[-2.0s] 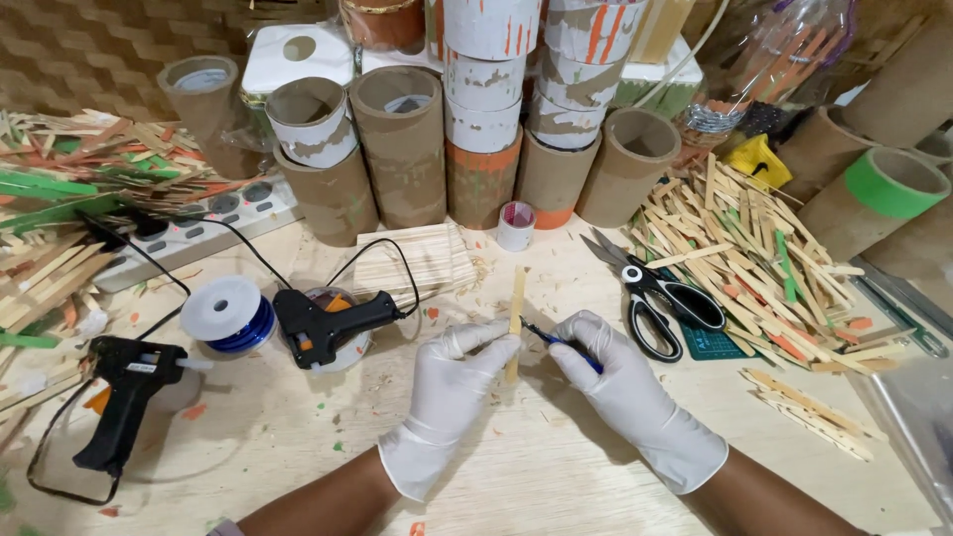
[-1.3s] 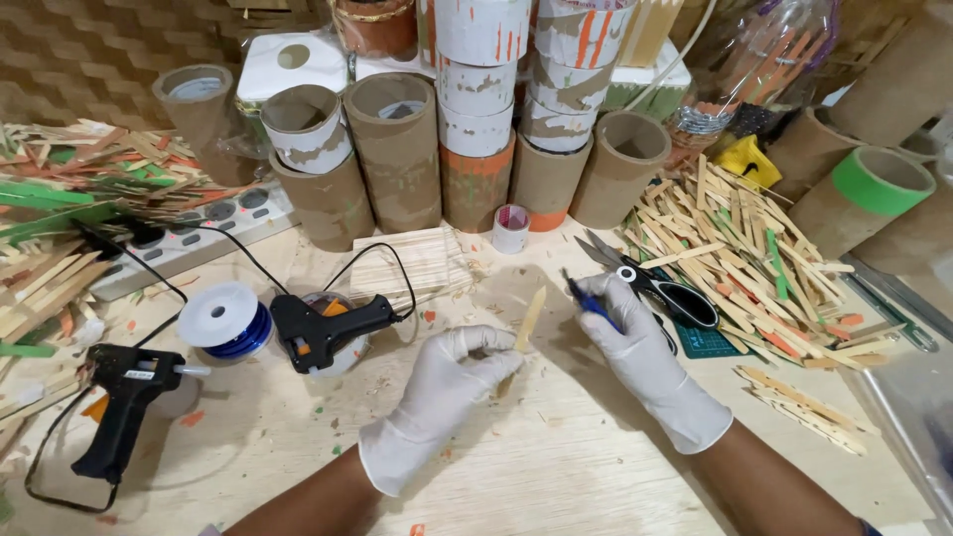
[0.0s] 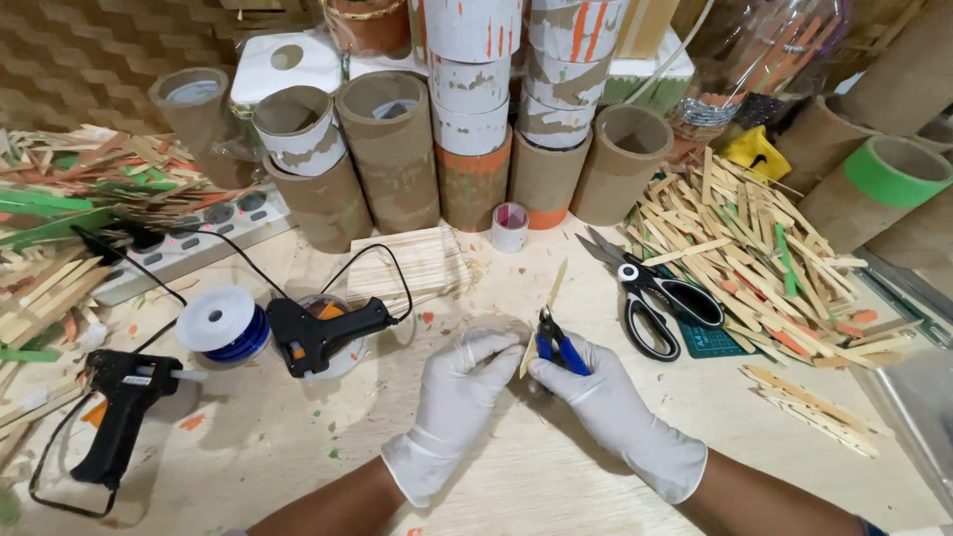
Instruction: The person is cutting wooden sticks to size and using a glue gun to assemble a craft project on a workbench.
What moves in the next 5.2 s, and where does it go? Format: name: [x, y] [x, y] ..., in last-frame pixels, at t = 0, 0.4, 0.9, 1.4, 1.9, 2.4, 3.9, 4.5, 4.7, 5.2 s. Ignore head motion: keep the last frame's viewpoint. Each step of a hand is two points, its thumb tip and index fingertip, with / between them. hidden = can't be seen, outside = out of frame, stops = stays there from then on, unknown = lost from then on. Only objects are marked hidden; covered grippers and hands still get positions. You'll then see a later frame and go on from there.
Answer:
notched pointed wooden stick: [542, 319] [543, 302] [501, 282] [508, 284] [511, 285] [522, 302] [499, 311] [507, 316] stops
left hand: [518, 353]/[520, 338] [518, 356]/[517, 341] [499, 340]/[495, 326] [501, 345]/[498, 333] [504, 347]/[500, 332] [502, 361]/[511, 353] [502, 346]/[493, 337] [510, 354]/[498, 333] [510, 356]/[501, 334] [514, 357]/[506, 337]
right hand: [532, 363]/[535, 364] [538, 355]/[539, 349] [537, 358]/[535, 356] [538, 359]/[535, 361] [538, 357]/[536, 358] [541, 361]/[557, 321] [536, 354]/[529, 350] [539, 356]/[533, 357] [539, 355]/[536, 363] [539, 355]/[529, 352]

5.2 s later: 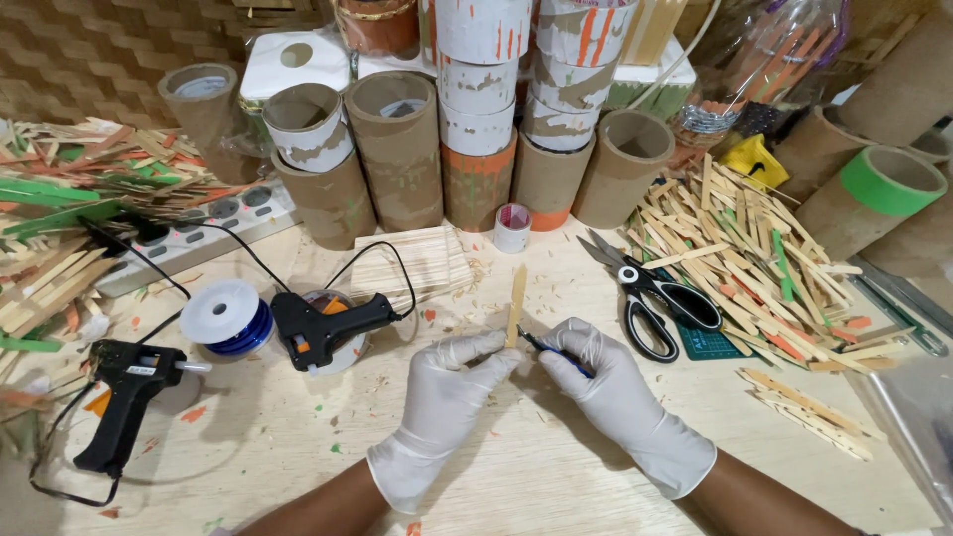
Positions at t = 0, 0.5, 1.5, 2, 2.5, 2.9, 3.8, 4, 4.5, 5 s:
notched pointed wooden stick: [515, 316] [512, 325] [507, 366] [494, 341] [501, 344] [505, 346] [497, 359] [497, 368] [489, 386] [499, 346]
blue-handled flush cutters: [557, 351] [558, 352] [597, 317] [550, 343] [554, 341] [559, 344] [552, 351] [552, 353] [600, 318] [572, 329]
left hand: [517, 357]/[510, 337] [499, 336]/[500, 317] [508, 364]/[510, 363] [494, 339]/[492, 330] [497, 346]/[495, 339] [498, 353]/[499, 346] [499, 348]/[495, 339] [501, 351]/[500, 336] [504, 364]/[509, 364] [496, 333]/[489, 322]
right hand: [542, 356]/[532, 352] [544, 356]/[540, 358] [574, 325]/[576, 305] [537, 358]/[536, 334] [543, 351]/[541, 340] [547, 350]/[542, 343] [536, 360]/[532, 349] [537, 362]/[534, 350] [583, 327]/[601, 291] [546, 342]/[551, 332]

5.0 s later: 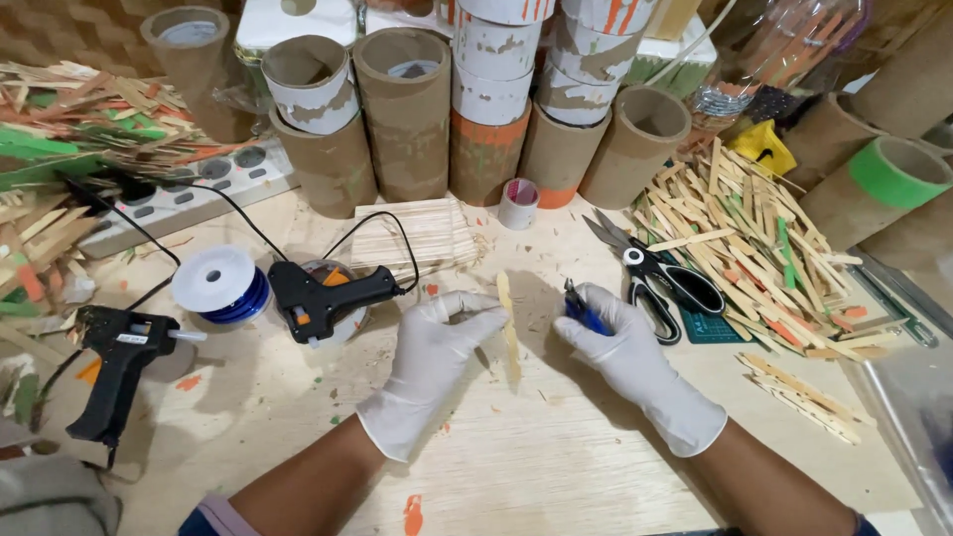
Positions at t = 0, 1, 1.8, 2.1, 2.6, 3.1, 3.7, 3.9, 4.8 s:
notched pointed wooden stick: [509, 328] [531, 300] [510, 315] [506, 325] [507, 325] [511, 328] [504, 331] [539, 297] [513, 328]
blue-handled flush cutters: [582, 313] [571, 331] [557, 345] [555, 349] [554, 348] [554, 350] [557, 355] [578, 326] [558, 347]
left hand: [507, 314]/[500, 302] [504, 302]/[508, 293] [510, 315]/[497, 302] [494, 301]/[484, 288] [479, 293]/[486, 288] [486, 302]/[501, 293] [467, 285]/[476, 283] [498, 303]/[506, 292] [499, 301]/[492, 293]
right hand: [555, 325]/[560, 314] [527, 349]/[542, 351] [516, 364]/[526, 356] [517, 369]/[527, 364] [523, 373]/[530, 372] [526, 375]/[537, 385] [528, 379]/[534, 369] [545, 341]/[549, 334] [526, 374]/[529, 360]

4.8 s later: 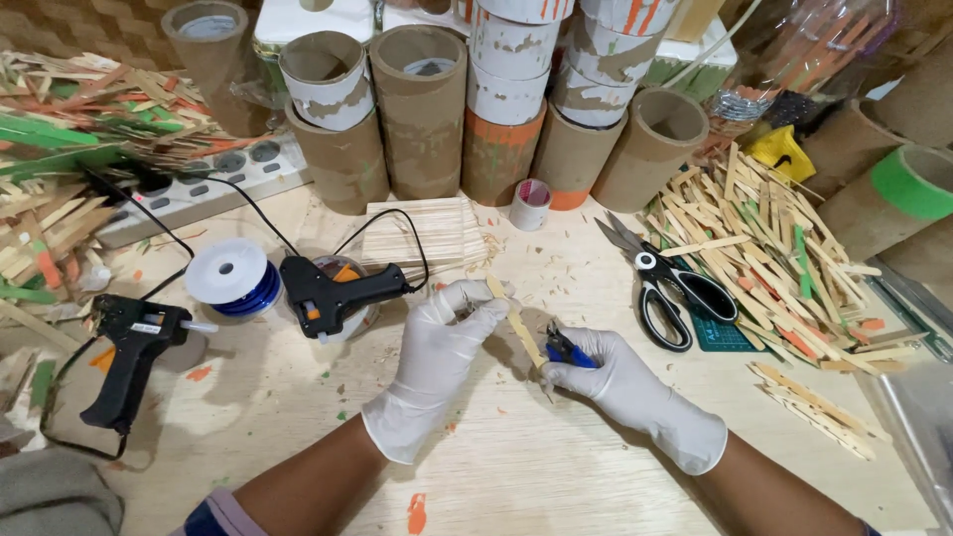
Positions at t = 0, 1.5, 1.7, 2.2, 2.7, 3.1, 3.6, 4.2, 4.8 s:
notched pointed wooden stick: [521, 329] [517, 291] [531, 298] [630, 336] [795, 386] [795, 386] [795, 386] hidden hidden
blue-handled flush cutters: [566, 350] [556, 315] [584, 318] [573, 319] stops
plain wooden popsicle stick: hidden hidden hidden hidden hidden hidden [868, 317] [835, 262] [532, 330]
left hand: [509, 301]/[502, 294] [521, 330]/[520, 308] [535, 344]/[540, 329] [542, 354]/[552, 352] [543, 346]/[552, 344] [535, 334]/[544, 331] [523, 328]/[533, 318] [521, 321]/[535, 317] [530, 331]/[526, 322]
right hand: [534, 376]/[537, 362] [550, 328]/[558, 308] [538, 336]/[551, 325] [656, 367]/[657, 357] [874, 410]/[879, 403] [924, 371]/outside [860, 330]/[874, 318] [824, 278]/[830, 262] [541, 348]/[550, 330]

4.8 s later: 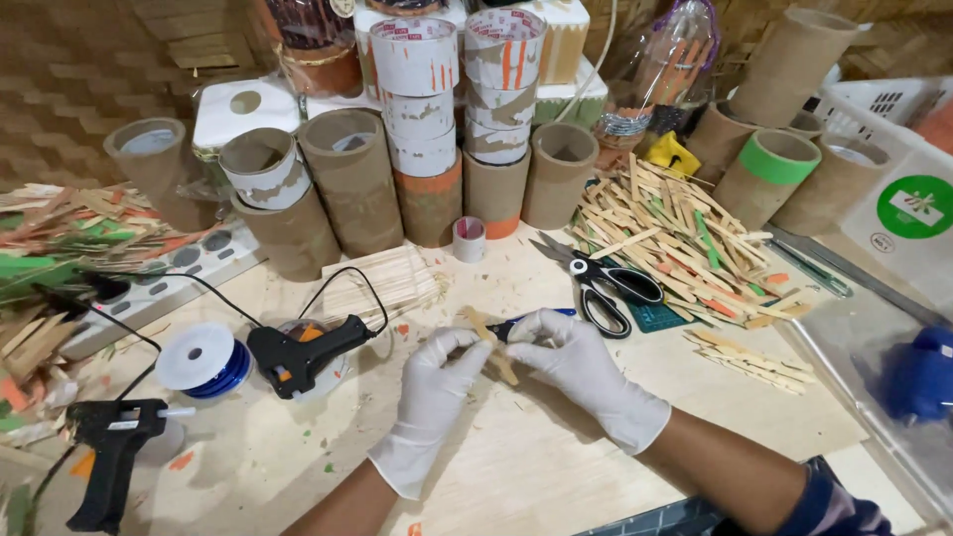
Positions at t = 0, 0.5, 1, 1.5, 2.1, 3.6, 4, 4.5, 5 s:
plain wooden popsicle stick: [490, 345] [448, 330] [460, 334] [485, 352] [485, 359] [493, 363] [492, 365] [485, 360] [457, 343]
black and white scissors: [594, 277] [584, 270] [595, 274] [555, 310] [521, 358] [523, 358] [521, 358] [517, 351] [526, 349]
left hand: [489, 346]/[484, 340] [451, 332]/[454, 327] [467, 333]/[468, 314] [488, 358]/[487, 349] [485, 365]/[472, 338] [492, 368]/[484, 341] [493, 367]/[486, 342] [483, 357]/[485, 340] [450, 333]/[466, 348]
right hand: [502, 360]/[506, 342] [560, 313]/[578, 276] [598, 301]/[629, 288] [521, 347]/[527, 329] [524, 403]/[513, 387] [510, 394]/[532, 391] [517, 398]/[529, 391] [518, 385]/[530, 395] [507, 385]/[520, 376]

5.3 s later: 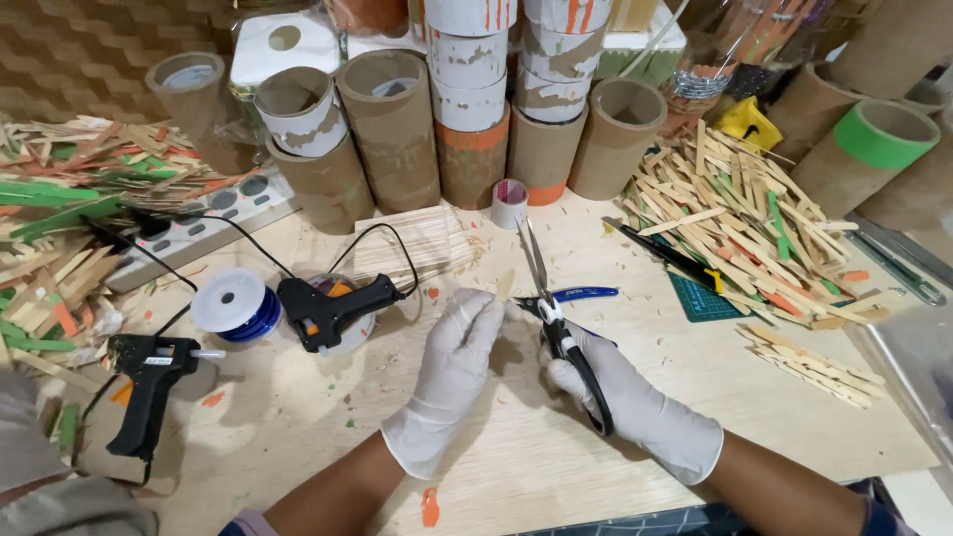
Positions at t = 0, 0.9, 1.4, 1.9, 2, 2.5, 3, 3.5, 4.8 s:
plain wooden popsicle stick: [497, 305] [612, 115] [612, 121] [607, 125] [612, 127] [618, 128] [623, 131] [621, 131] [637, 134]
black and white scissors: [557, 326] [647, 139] [647, 149] [634, 151] [644, 147] [657, 138] [671, 138] stops
left hand: [498, 303]/[515, 313] [636, 105]/[634, 75] [637, 95]/[621, 51] [634, 82]/[608, 33] [636, 89]/[611, 42] [642, 97]/[627, 46] [645, 96]/[628, 48] [650, 98]/[631, 51] [662, 104]/[647, 51]
right hand: [539, 363]/[545, 371] [607, 182]/[615, 191] [600, 203]/[603, 205] [605, 209]/[609, 190] [610, 209]/[613, 190] [624, 225]/[624, 201] [639, 227]/[638, 211] [635, 230]/[634, 207] [647, 222]/[635, 190]

